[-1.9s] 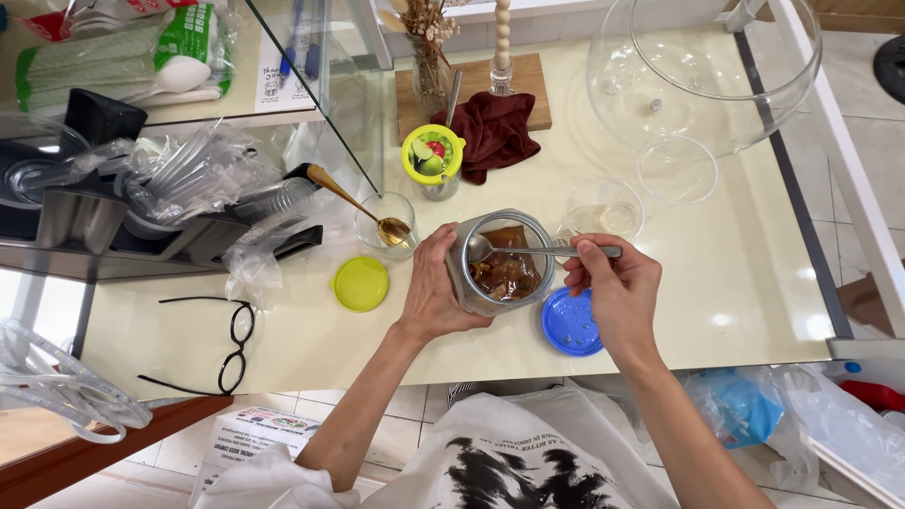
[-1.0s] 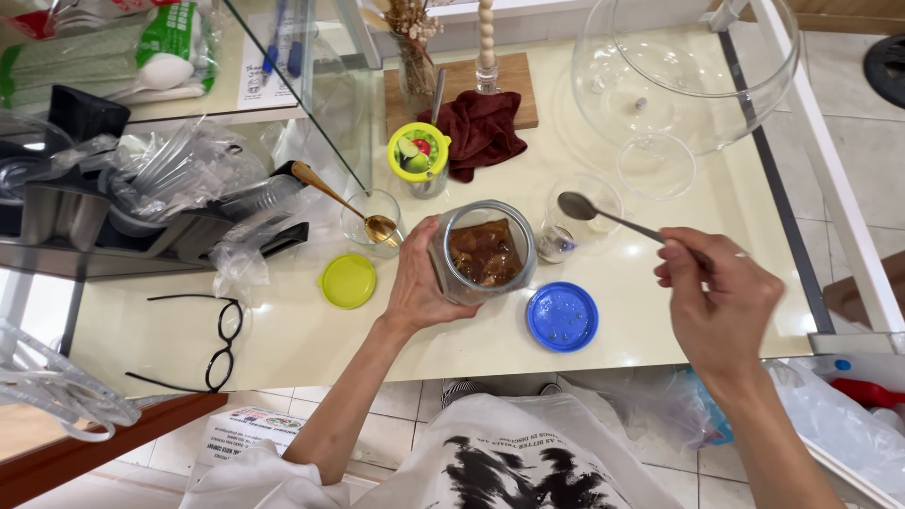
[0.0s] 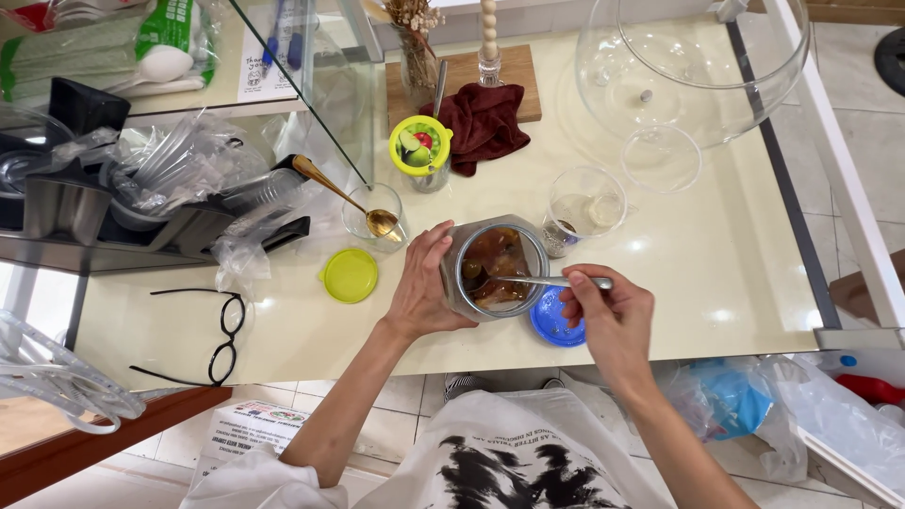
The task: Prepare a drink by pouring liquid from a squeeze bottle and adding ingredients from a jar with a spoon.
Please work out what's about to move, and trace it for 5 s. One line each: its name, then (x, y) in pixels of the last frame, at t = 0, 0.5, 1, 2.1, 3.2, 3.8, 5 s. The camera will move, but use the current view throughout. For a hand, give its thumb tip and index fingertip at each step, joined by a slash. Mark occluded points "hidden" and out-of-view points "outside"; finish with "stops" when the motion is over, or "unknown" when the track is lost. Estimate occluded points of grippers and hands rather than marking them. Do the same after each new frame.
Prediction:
glass jar of brown preserve: (493, 269) (497, 261) (491, 249) stops
long silver spoon: (542, 280) (550, 274) (578, 249) (514, 238) (537, 234) (553, 238) (520, 238)
clear plastic cup: (652, 167) (652, 167) (652, 167) (539, 45) (403, 257) (407, 258) (413, 259)
left hand: (483, 318)/(451, 239) (482, 312)/(452, 229) (490, 317)/(444, 214) (537, 110)/outside (425, 288)/(375, 207) (427, 291)/(380, 209) (433, 294)/(389, 212)
right hand: (575, 275)/(564, 273) (607, 271)/(594, 270) (646, 249)/(632, 247) (530, 232)/(530, 225) (576, 225)/(567, 224) (604, 227)/(596, 225) (542, 226)/(538, 222)

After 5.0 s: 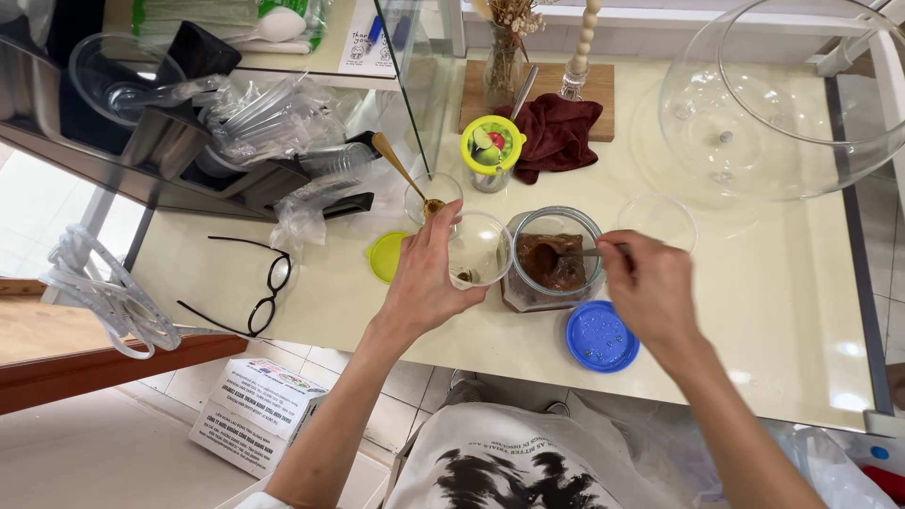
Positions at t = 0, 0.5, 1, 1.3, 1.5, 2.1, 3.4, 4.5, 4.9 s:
long silver spoon: (580, 253) (588, 250) (618, 264) (616, 262) (635, 265) (634, 219) (612, 268) (652, 262) (587, 249)
left hand: (483, 289)/(459, 202) (480, 286)/(458, 200) (479, 284)/(458, 197) (480, 284)/(457, 197) (481, 285)/(458, 197) (487, 284)/(460, 193) (482, 284)/(461, 195) (482, 280)/(460, 192) (490, 284)/(440, 192)
right hand: (605, 245)/(601, 240) (626, 238)/(615, 237) (674, 261)/(660, 260) (678, 263)/(665, 260) (698, 261)/(684, 258) (672, 219)/(665, 212) (663, 257)/(649, 260) (721, 265)/(706, 263) (638, 257)/(628, 245)

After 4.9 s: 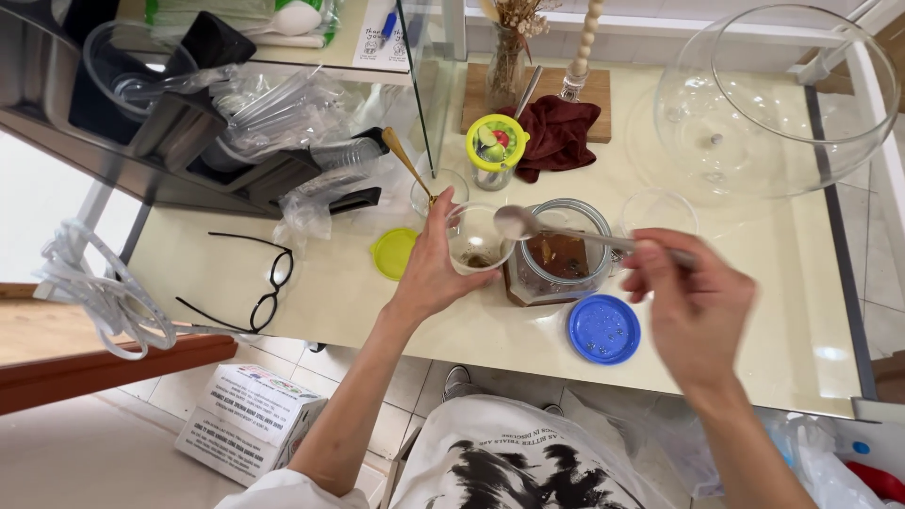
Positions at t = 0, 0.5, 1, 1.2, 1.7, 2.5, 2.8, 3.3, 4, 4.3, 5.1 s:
glass jar of brown preserve: (557, 253) (557, 253) (571, 262) (578, 272) (604, 287) (380, 326) (343, 260) (352, 230) (373, 229) (384, 228) (391, 234)
long silver spoon: (597, 239) (636, 253) (653, 264) (663, 266) (705, 273) (485, 253) (455, 214) (469, 223) (509, 215) (578, 202) (494, 224)
left hand: (497, 278)/(448, 187) (584, 338)/(509, 279) (601, 302)/(500, 253) (601, 318)/(512, 254) (600, 341)/(548, 256) (408, 373)/(299, 310) (371, 311)/(275, 232) (364, 288)/(316, 188) (392, 289)/(340, 192) (395, 287)/(345, 194) (398, 293)/(367, 197)
right hand: (647, 245)/(636, 235) (676, 256)/(669, 246) (694, 253)/(684, 247) (704, 251)/(691, 249) (772, 260)/(752, 256) (543, 197)/(524, 211) (516, 160)/(500, 178) (515, 195)/(502, 206) (585, 185)/(567, 194) (657, 185)/(636, 189) (538, 199)/(524, 209)

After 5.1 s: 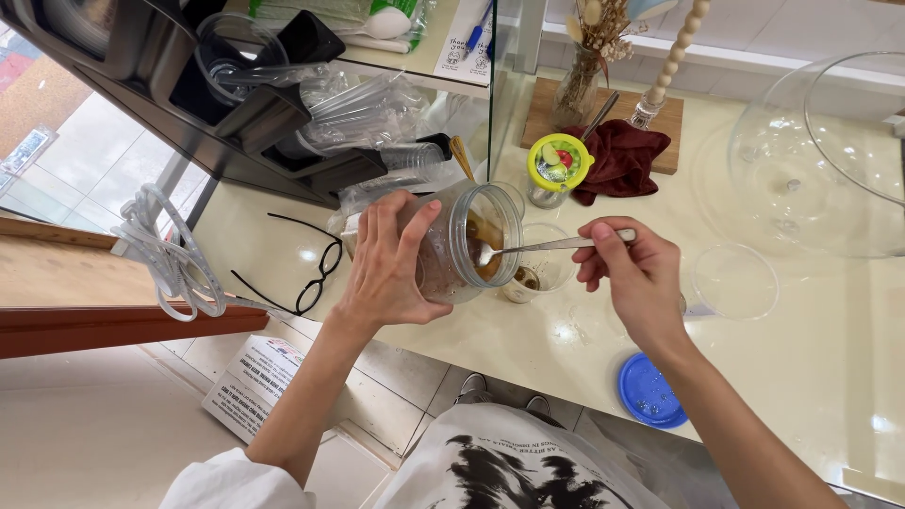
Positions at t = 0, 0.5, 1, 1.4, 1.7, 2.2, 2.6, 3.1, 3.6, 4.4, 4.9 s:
long silver spoon: (553, 245) (612, 235) (619, 237) (548, 251) (586, 241) (623, 243) (547, 253) (628, 239) (560, 258) (625, 243) (644, 252)
right hand: (603, 226)/(586, 233) (699, 223)/(674, 227) (706, 236)/(679, 234) (598, 230)/(578, 238) (670, 228)/(646, 231) (709, 245)/(681, 239) (595, 233)/(574, 241) (714, 238)/(688, 235) (614, 245)/(593, 246) (710, 241)/(685, 237) (728, 269)/(702, 263)

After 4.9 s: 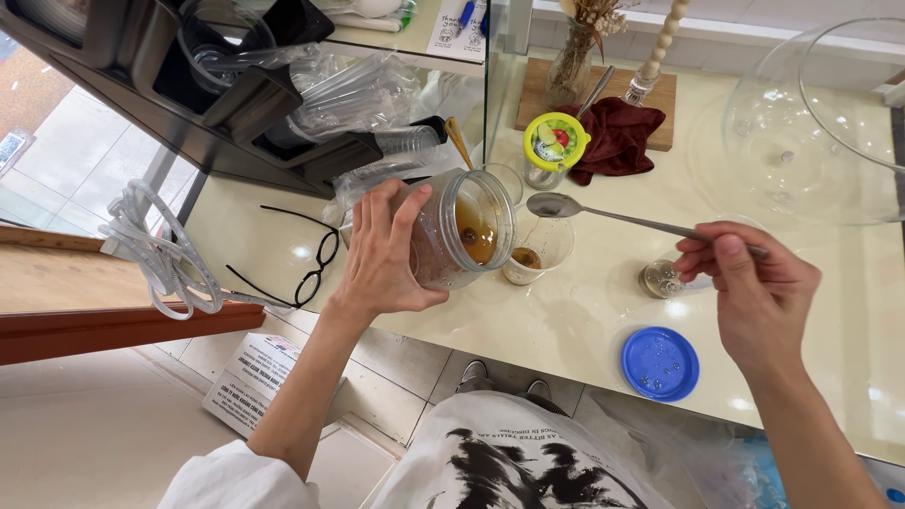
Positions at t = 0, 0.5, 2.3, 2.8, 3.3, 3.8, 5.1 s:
glass jar of brown preserve: (450, 228) (449, 237) (765, 181) (703, 173) (674, 175) (677, 180) (684, 172)
long silver spoon: (643, 225) (666, 219) outside (792, 213) (839, 247) (873, 270) (847, 251)
left hand: (440, 284)/(425, 187) (443, 299)/(394, 199) (680, 257)/(755, 111) (626, 228)/(722, 119) (604, 222)/(704, 132) (607, 220)/(708, 133) (608, 214)/(717, 125)
right hand: (728, 238)/(702, 233) (760, 221)/(731, 221) outside (868, 205)/(832, 210) outside outside outside

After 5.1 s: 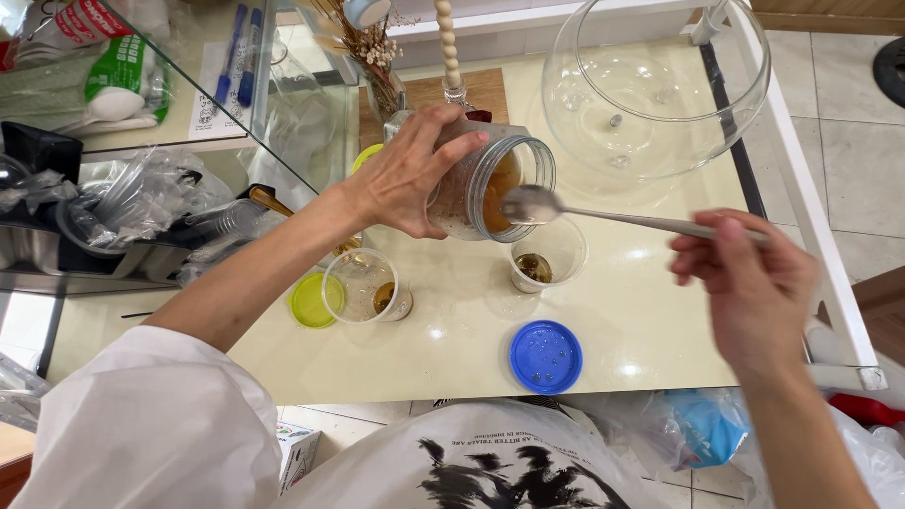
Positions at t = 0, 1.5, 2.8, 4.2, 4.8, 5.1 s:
long silver spoon: (636, 221) (686, 244) (662, 224) (617, 216) (616, 204) (606, 201)
left hand: (443, 233)/(481, 136) (433, 238)/(469, 140) (432, 234)/(467, 139) (435, 238)/(466, 142) (444, 246)/(464, 140) (443, 250)/(450, 137)
right hand: (730, 224)/(698, 224) (796, 256)/(761, 258) (764, 222)/(731, 228) (715, 214)/(688, 215) (715, 192)/(683, 202) (698, 186)/(670, 199)

